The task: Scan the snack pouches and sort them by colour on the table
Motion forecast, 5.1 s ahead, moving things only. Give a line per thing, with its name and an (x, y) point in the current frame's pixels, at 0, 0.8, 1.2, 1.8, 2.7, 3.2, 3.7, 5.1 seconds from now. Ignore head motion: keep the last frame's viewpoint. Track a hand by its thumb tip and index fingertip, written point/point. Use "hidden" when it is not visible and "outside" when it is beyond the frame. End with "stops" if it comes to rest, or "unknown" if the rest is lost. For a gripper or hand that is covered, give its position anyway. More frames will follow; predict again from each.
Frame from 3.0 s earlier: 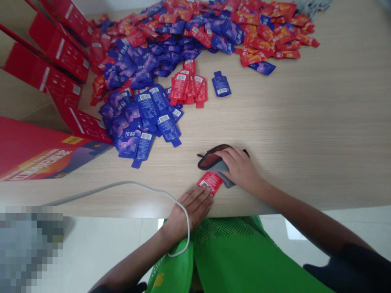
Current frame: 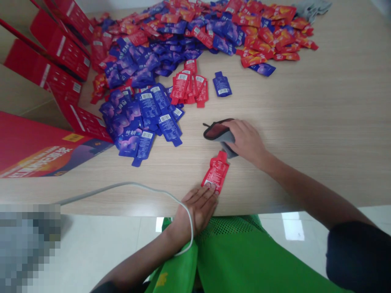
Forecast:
grey cloth pouch with black trim: (222, 135) (216, 156) (242, 119) (262, 128) (258, 130) (257, 131) (260, 130) (293, 126)
red snack pouch: (216, 173) (214, 177) (218, 173) (220, 171) (200, 82) (206, 89) (210, 88) (211, 89)
left hand: (215, 205)/(220, 194) (215, 205)/(221, 193) (218, 198)/(221, 188) (222, 168)/(222, 156) (204, 82)/(199, 71) (207, 81)/(202, 80) (211, 91)/(208, 86) (275, 87)/(268, 82)
right hand: (225, 143)/(221, 128) (216, 162)/(211, 149) (242, 123)/(244, 108) (261, 124)/(265, 114) (258, 124)/(258, 116) (256, 126)/(256, 117) (259, 124)/(260, 116) (292, 114)/(291, 114)

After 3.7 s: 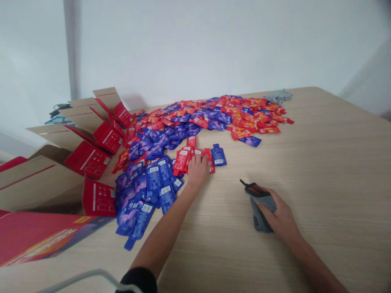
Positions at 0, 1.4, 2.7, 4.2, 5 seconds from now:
grey cloth pouch with black trim: (261, 207) (299, 199) (245, 238) (222, 267) (227, 236)
blue snack pouch: (251, 141) (255, 145) (227, 253) (231, 232) (227, 263)
left hand: (209, 163)/(206, 158) (267, 157)/(260, 151) outside/(236, 291) outside outside/(239, 291)
right hand: (257, 200)/(257, 189) (292, 187)/(292, 183) (246, 243)/(241, 223) (226, 272)/(217, 256) (228, 245)/(221, 228)

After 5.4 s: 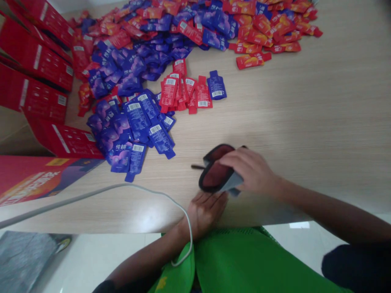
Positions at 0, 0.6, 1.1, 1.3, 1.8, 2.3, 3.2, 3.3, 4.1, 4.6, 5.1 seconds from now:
grey cloth pouch with black trim: (220, 172) (250, 123) (272, 140) (274, 139) (272, 140) (218, 178) (225, 146) (232, 130) (235, 129) (228, 137) (263, 135)
blue snack pouch: (223, 176) (225, 168) (226, 169) (231, 159) (228, 165) (231, 155) (224, 168) (225, 164) (224, 164) (223, 165) (226, 164)
left hand: (223, 205)/(229, 197) (230, 192)/(229, 183) (234, 168)/(229, 152) (239, 164)/(238, 159) (220, 190)/(228, 184) (223, 204)/(227, 195) (222, 203)/(229, 194) (222, 203)/(229, 193) (223, 202)/(229, 193) (222, 198)/(228, 192) (237, 184)/(225, 155)
right hand: (225, 174)/(218, 161) (245, 126)/(248, 111) (268, 137)/(276, 124) (268, 135)/(276, 123) (266, 136)/(273, 124) (225, 181)/(217, 170) (227, 152)/(221, 140) (234, 136)/(228, 123) (234, 137)/(231, 121) (230, 144)/(225, 133) (260, 134)/(264, 121)

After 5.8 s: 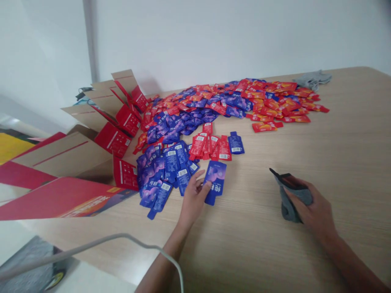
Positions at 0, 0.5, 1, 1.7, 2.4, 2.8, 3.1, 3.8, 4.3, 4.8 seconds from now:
grey cloth pouch with black trim: (293, 196) (294, 197) (291, 198) (284, 200) (288, 200) (319, 193) (308, 193) (237, 231) (247, 213) (257, 183)
blue snack pouch: (214, 180) (168, 156) (177, 158) stops
red and orange snack pouch: (266, 127) (266, 127) (266, 127) (266, 127) (268, 130) (254, 192) (250, 223) (255, 206) (242, 239) (247, 225)
left hand: (211, 183)/(206, 172) (171, 161)/(162, 154) (197, 187)/(196, 175) (252, 135)/(251, 130) (270, 141)/(266, 136) (260, 216)/(257, 196) (253, 268)/(251, 236) (247, 283)/(249, 263) (249, 282)/(251, 263) (247, 278)/(252, 261)
right hand: (288, 191)/(290, 180) (287, 191)/(289, 182) (285, 192)/(287, 181) (279, 194)/(277, 182) (283, 193)/(279, 182) (310, 184)/(315, 176) (299, 187)/(305, 176) (239, 238)/(232, 223) (250, 220)/(245, 202) (259, 191)/(254, 175)

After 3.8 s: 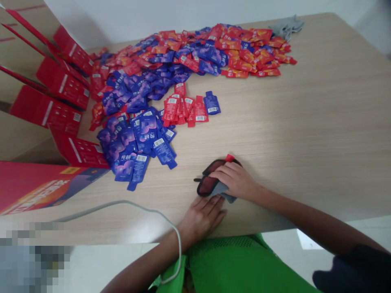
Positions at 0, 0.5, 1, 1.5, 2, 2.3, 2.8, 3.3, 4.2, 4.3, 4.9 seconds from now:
grey cloth pouch with black trim: (215, 181) (222, 164) (231, 138) (221, 160) (213, 189) (223, 152) (218, 180) (261, 135) (267, 145) (268, 144) (222, 178)
red and orange snack pouch: (230, 159) (219, 186) (223, 175) (221, 180) (224, 165) (221, 177) (227, 158) (223, 168) (233, 168) (234, 171) (238, 160)
left hand: (224, 214)/(225, 201) (225, 213)/(226, 200) (224, 211)/(227, 199) (223, 210)/(227, 198) (222, 207)/(224, 203) (223, 208)/(227, 199) (221, 206)/(224, 201) (231, 185)/(228, 175) (227, 186)/(233, 186) (224, 194)/(229, 190) (221, 207)/(225, 195)
right hand: (217, 186)/(210, 176) (225, 169)/(220, 155) (233, 145)/(228, 131) (223, 165)/(217, 154) (219, 189)/(212, 180) (226, 156)/(222, 145) (219, 184)/(214, 174) (257, 134)/(261, 122) (263, 141)/(267, 130) (262, 141)/(267, 131) (227, 182)/(219, 172)

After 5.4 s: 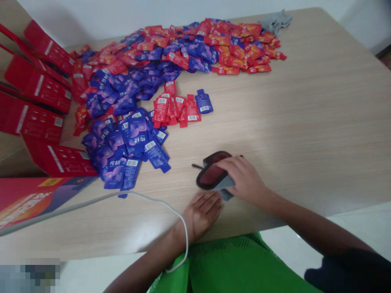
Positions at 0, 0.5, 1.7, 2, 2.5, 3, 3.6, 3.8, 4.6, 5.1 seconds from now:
grey cloth pouch with black trim: (216, 174) (244, 140) (227, 158) (262, 133) (261, 141) (262, 142) (261, 143) stops
red and orange snack pouch: (229, 167) (226, 175) (221, 178) (223, 174) (227, 172) (163, 151) (113, 144) (115, 144) (175, 106) (179, 104)
left hand: (220, 209)/(223, 203) (221, 209)/(224, 200) (219, 207)/(223, 201) (224, 199)/(223, 191) (232, 189)/(221, 171) (161, 158)/(156, 150) (128, 152)/(112, 143) (129, 153)/(113, 144) (170, 113)/(163, 107) (208, 134)/(207, 128)
right hand: (224, 177)/(216, 163) (241, 145)/(241, 130) (226, 163)/(224, 150) (258, 134)/(265, 121) (258, 138)/(263, 127) (259, 138)/(262, 129) (257, 139)/(261, 130) (257, 139)/(260, 130) (257, 140)/(258, 130) (255, 141)/(256, 132)

